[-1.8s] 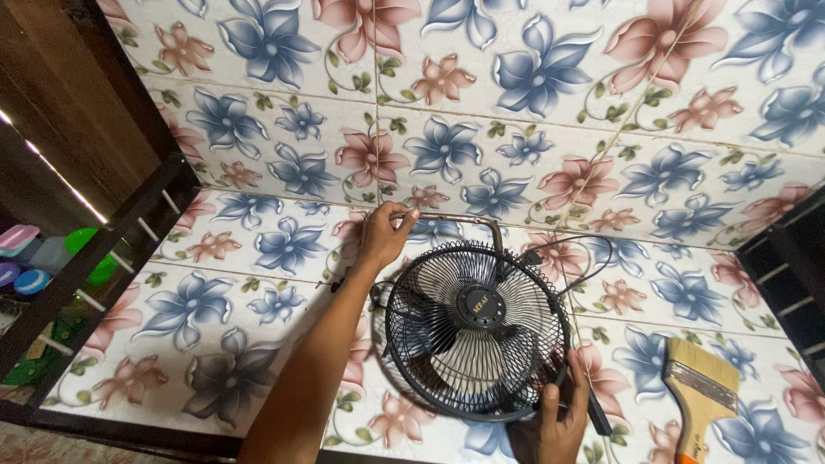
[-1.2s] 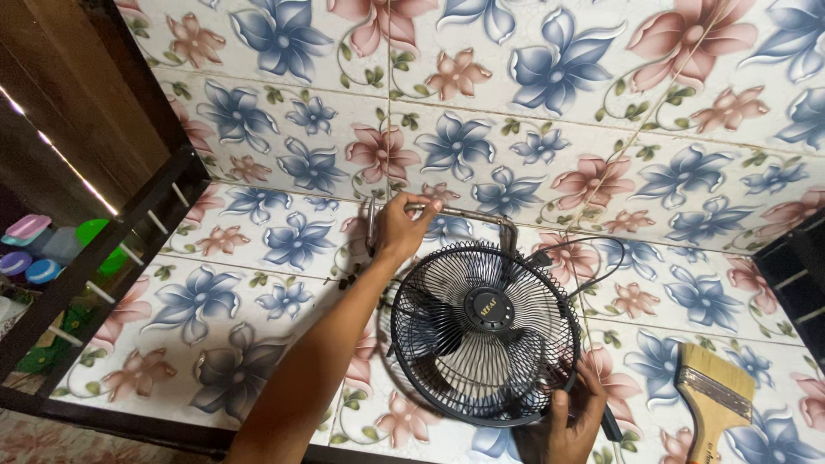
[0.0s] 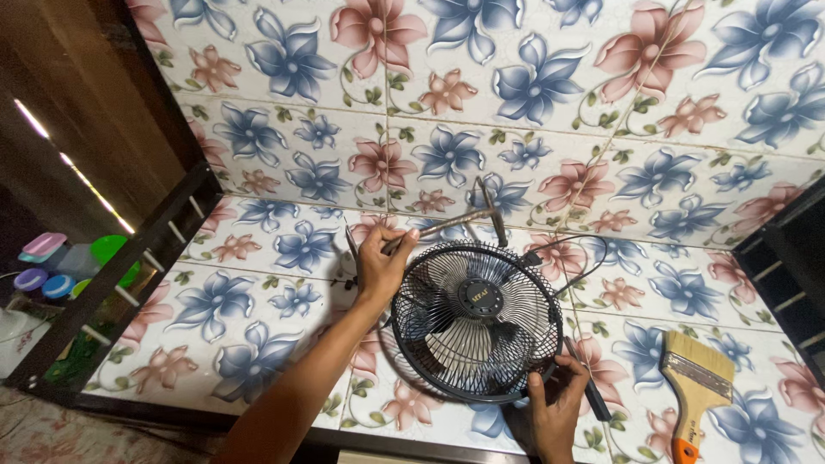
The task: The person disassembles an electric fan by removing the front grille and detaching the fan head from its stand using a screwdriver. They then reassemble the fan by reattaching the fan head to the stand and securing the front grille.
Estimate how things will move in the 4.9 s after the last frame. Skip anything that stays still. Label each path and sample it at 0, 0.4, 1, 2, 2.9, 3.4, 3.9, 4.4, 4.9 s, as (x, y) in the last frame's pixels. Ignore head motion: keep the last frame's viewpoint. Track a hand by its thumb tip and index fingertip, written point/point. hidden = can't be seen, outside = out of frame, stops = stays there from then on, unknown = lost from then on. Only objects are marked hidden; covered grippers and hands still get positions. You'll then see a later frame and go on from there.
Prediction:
bent metal fan stand: (432, 231) (328, 209) (294, 248) (284, 260) stops
black fan head with blades and rear grille: (476, 324) (476, 321) (476, 321) (475, 321) (493, 273) (487, 263) (501, 288) (503, 302) (501, 298)
round black front grille: (478, 314) (478, 312) (479, 310) (478, 309) (493, 232) (487, 221) (496, 259) (505, 289) (503, 285)
left hand: (414, 235)/(405, 242) (311, 226)/(306, 240) (288, 254)/(284, 267) (353, 312)/(353, 272) (456, 287)/(442, 212) (450, 280)/(431, 209) (479, 342)/(440, 258) (512, 383)/(501, 337) (490, 378)/(457, 349)
right hand: (534, 376)/(558, 360) (532, 374)/(556, 360) (534, 374)/(558, 360) (506, 406)/(568, 349) (572, 259)/(582, 241) (561, 245)/(570, 229) (577, 283)/(578, 251) (586, 311)/(566, 296) (593, 290)/(579, 286)

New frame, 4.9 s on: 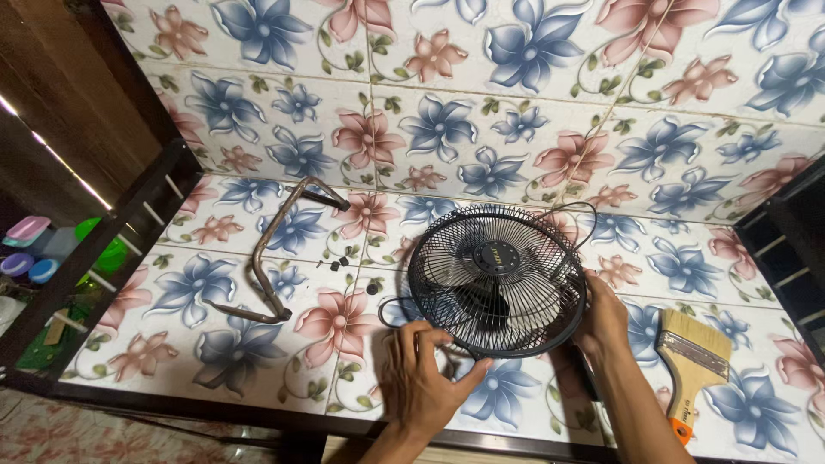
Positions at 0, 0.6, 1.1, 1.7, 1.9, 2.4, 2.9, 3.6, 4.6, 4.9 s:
black fan head with blades and rear grille: (496, 282) (498, 284) (499, 287) (497, 290) (500, 293) (501, 295) (494, 301) (493, 298) (473, 295) (473, 295)
round black front grille: (498, 269) (499, 271) (500, 273) (498, 276) (503, 281) (499, 268) (479, 266) (399, 261) (471, 313) (462, 302)
left hand: (484, 368)/(449, 338) (479, 361)/(471, 369) (480, 366)/(411, 309) (483, 368)/(426, 314) (484, 373)/(431, 322) (487, 373)/(431, 324) (396, 314)/(397, 297) (299, 293)/(321, 288) (376, 251)/(391, 252) (388, 234)/(403, 233)
right hand: (591, 272)/(577, 269) (604, 280)/(586, 281) (596, 284)/(587, 302) (589, 301)/(593, 333) (596, 309)/(593, 325) (585, 320)/(570, 324) (546, 341)/(531, 344) (537, 352)/(553, 345) (608, 236)/(583, 238) (576, 331)/(596, 306)

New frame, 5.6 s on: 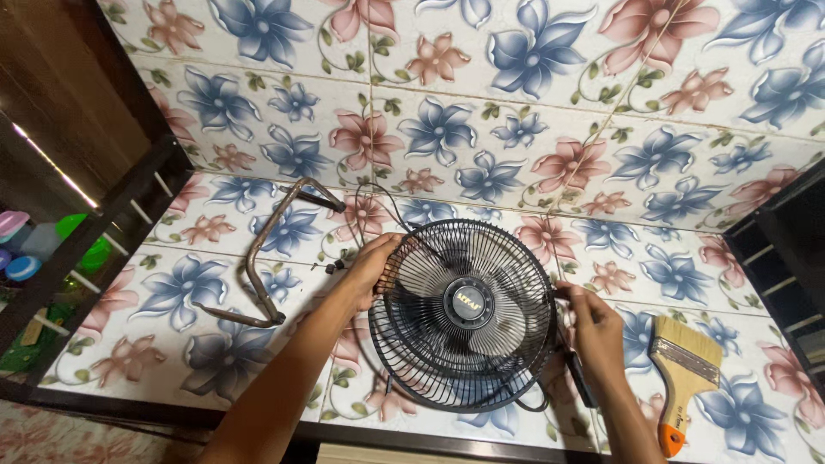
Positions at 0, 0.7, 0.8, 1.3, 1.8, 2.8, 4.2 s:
black fan head with blades and rear grille: (469, 299) (469, 300) (468, 296) (473, 289) (468, 289) (466, 299) (474, 240)
round black front grille: (465, 309) (477, 290) (476, 281) (477, 273) (471, 274) (470, 283) (477, 226)
left hand: (396, 238)/(410, 242) (427, 247)/(414, 224) (420, 244)/(409, 222) (410, 255)/(390, 241) (416, 261)/(385, 247) (462, 318)/(384, 280) (493, 292)/(418, 234)
right hand: (578, 293)/(562, 288) (560, 266)/(559, 261) (558, 266)/(557, 257) (535, 242)/(545, 221) (524, 239)/(531, 225) (525, 282)/(543, 258) (515, 250)/(541, 227)

